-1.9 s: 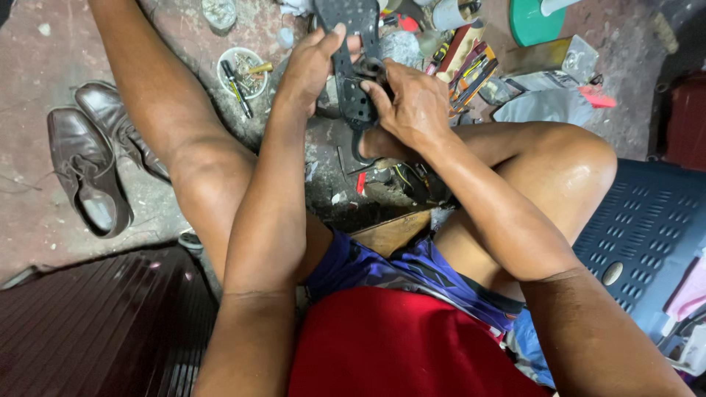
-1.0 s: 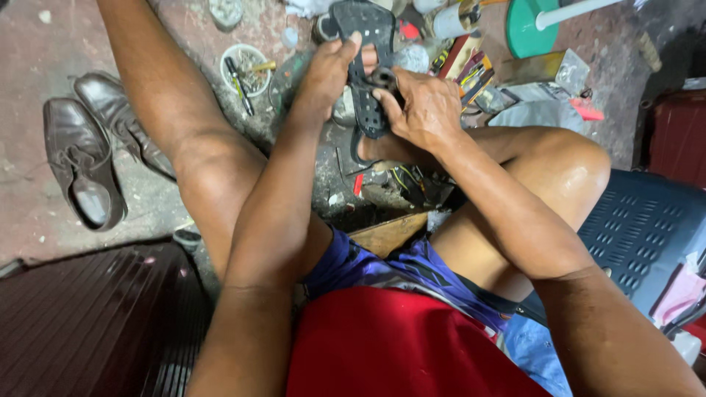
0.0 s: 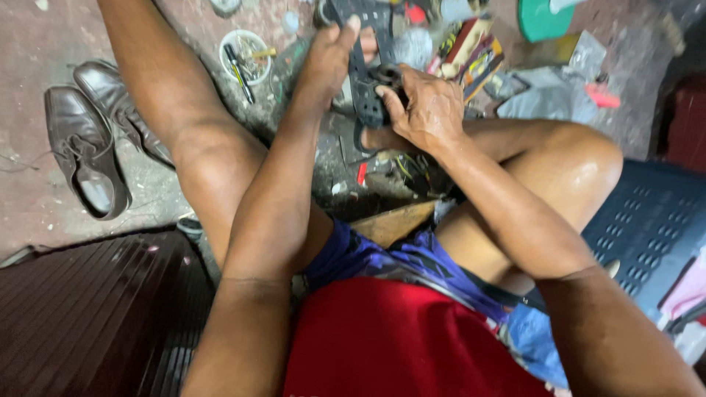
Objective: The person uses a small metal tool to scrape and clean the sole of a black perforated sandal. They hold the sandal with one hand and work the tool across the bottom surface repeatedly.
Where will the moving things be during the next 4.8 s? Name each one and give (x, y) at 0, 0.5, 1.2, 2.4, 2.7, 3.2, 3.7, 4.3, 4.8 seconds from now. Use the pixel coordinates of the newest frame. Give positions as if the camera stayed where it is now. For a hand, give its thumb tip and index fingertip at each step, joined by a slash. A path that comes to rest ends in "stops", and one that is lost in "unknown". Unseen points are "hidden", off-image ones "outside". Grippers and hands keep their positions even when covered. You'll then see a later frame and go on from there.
black perforated sandal: (365, 60) (360, 63) (366, 66) (363, 64) (350, 57) (354, 54) (364, 52) (371, 41) (363, 48)
small metal scraping tool: (387, 76) (381, 72) (389, 84) (390, 77) (398, 60) (387, 72) (417, 81) (400, 81) (401, 50)
left hand: (352, 27)/(367, 41) (348, 24)/(367, 32) (351, 29)/(368, 37) (345, 17)/(365, 31) (344, 24)/(356, 29) (354, 29)/(357, 25) (375, 42)/(365, 33) (366, 52)/(363, 54) (349, 47)/(348, 34)
right hand: (378, 92)/(392, 79) (381, 90)/(396, 66) (377, 95)/(391, 76) (383, 91)/(401, 87) (384, 77)/(399, 68) (380, 86)/(392, 73) (405, 97)/(428, 85) (411, 8)/(407, 17) (398, 59)/(423, 60)

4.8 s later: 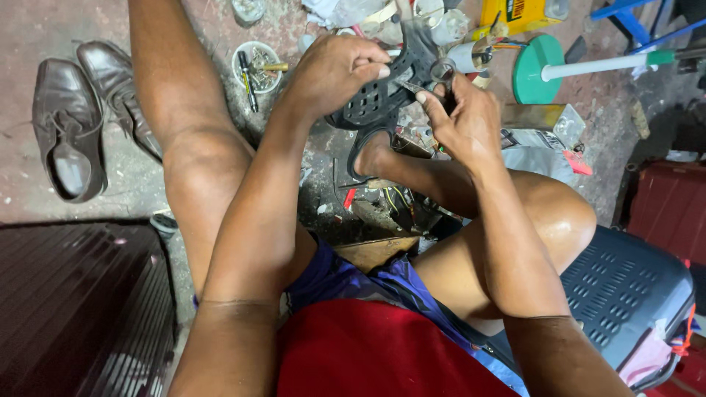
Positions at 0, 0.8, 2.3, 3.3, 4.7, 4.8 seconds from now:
small metal scraping tool: (426, 88) (397, 99) (399, 96) (402, 103) (403, 114) (409, 101)
left hand: (379, 75)/(380, 64) (383, 74)/(380, 61) (378, 67)/(368, 74) (383, 68)/(371, 70) (386, 66)/(375, 64) (382, 74)/(371, 75)
right hand: (421, 96)/(444, 101) (383, 109)/(399, 92) (390, 110)/(405, 103) (392, 107)/(411, 99) (390, 121)/(408, 108) (400, 113)/(415, 104)

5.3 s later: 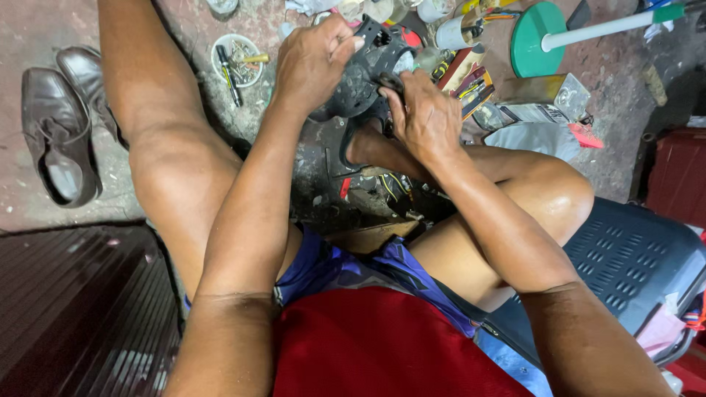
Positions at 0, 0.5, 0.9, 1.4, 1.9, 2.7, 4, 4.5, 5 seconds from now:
small metal scraping tool: (392, 83) (390, 84) (385, 93) (384, 86) (398, 78) (384, 96) (389, 85) (392, 75) (394, 83)
left hand: (355, 42)/(342, 44) (350, 42)/(344, 36) (352, 33)/(351, 25) (356, 22)/(351, 21) (371, 54)/(345, 41) (357, 50)/(341, 48) (356, 40)/(342, 41) (360, 51)/(348, 47) (364, 52)/(351, 47)

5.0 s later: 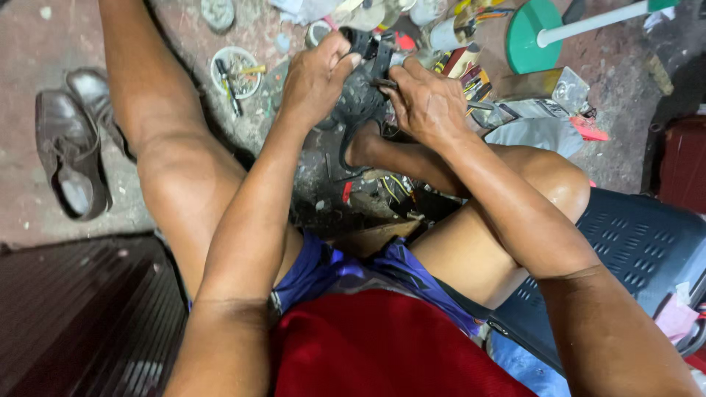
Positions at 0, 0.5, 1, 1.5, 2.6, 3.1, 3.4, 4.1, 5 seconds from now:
black perforated sandal: (360, 77) (359, 76) (363, 78) (362, 71) (352, 73) (342, 78) (332, 74) (318, 79) (335, 74)
small metal scraping tool: (387, 83) (384, 81) (389, 80) (384, 88) (393, 74) (388, 87) (365, 95) (371, 69) (380, 71)
left hand: (356, 56)/(343, 52) (355, 61)/(342, 59) (357, 60)/(346, 57) (352, 59)/(342, 55) (352, 60)/(334, 44) (337, 62)/(325, 62) (328, 57)/(312, 59) (321, 49)/(325, 56) (339, 57)/(333, 55)
right hand: (387, 88)/(396, 79) (389, 91)/(393, 76) (391, 90)/(395, 71) (382, 92)/(387, 84) (386, 82)/(395, 67) (384, 93)/(394, 74) (369, 106)/(369, 87) (368, 79)/(378, 63) (372, 80)/(386, 69)

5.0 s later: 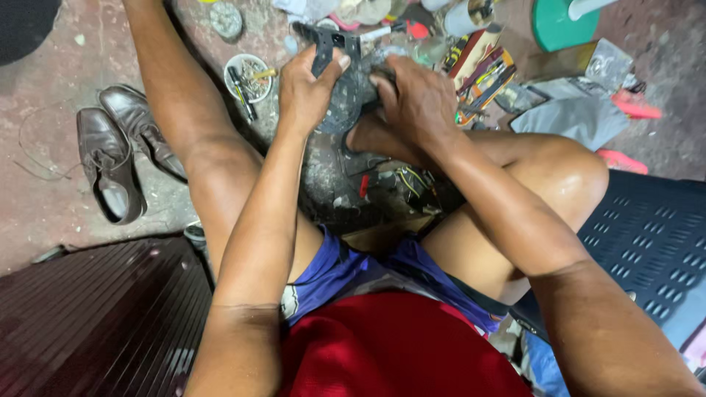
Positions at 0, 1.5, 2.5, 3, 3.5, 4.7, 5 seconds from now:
small metal scraping tool: (382, 73) (379, 86) (373, 94) (367, 95) (409, 73) (364, 81) (360, 92)
left hand: (342, 62)/(337, 61) (347, 68)/(339, 66) (346, 50)/(342, 48) (350, 45)/(344, 56) (344, 49)/(347, 34) (340, 58)/(319, 67) (340, 52)/(320, 61)
right hand: (374, 82)/(388, 69) (377, 96)/(383, 77) (370, 104)/(380, 93) (366, 103)/(374, 90) (393, 76)/(411, 74) (357, 86)/(372, 76) (358, 99)/(366, 85)

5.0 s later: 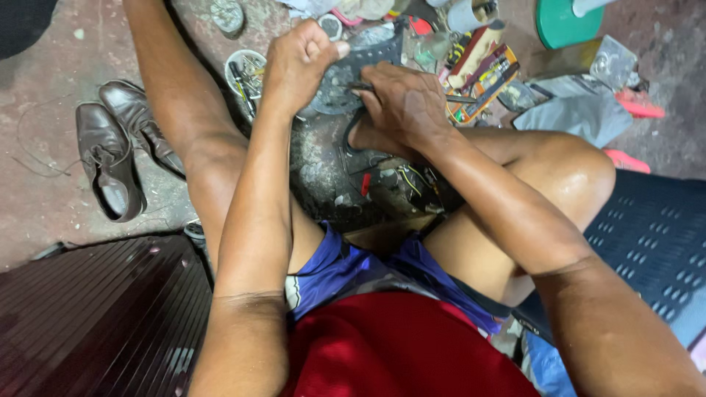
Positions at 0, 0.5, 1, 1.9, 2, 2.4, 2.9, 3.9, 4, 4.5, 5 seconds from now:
black perforated sandal: (353, 66) (352, 76) (355, 76) (357, 70) (357, 70) (352, 76) (360, 71) (359, 79) (362, 66) (359, 81) (358, 84)
small metal scraping tool: (363, 86) (367, 89) (371, 81) (376, 84) (384, 72) (381, 70) (364, 91) (374, 75) (371, 78) (378, 74) (371, 81)
left hand: (343, 44)/(323, 54) (347, 59)/(326, 67) (347, 56)/(330, 62) (344, 48)/(328, 57) (343, 56)/(329, 64) (340, 55)/(327, 67) (353, 48)/(341, 62) (347, 45)/(333, 59) (347, 54)/(331, 70) (352, 50)/(332, 68) (353, 47)/(335, 65)
right hand: (361, 93)/(370, 79) (369, 98)/(374, 84) (366, 94)/(376, 84) (367, 94)/(372, 83) (377, 82)/(386, 66) (368, 79)/(383, 74) (363, 98)/(371, 72) (369, 84)/(380, 65) (369, 94)/(379, 74) (370, 88)/(381, 74) (367, 88)/(377, 75)

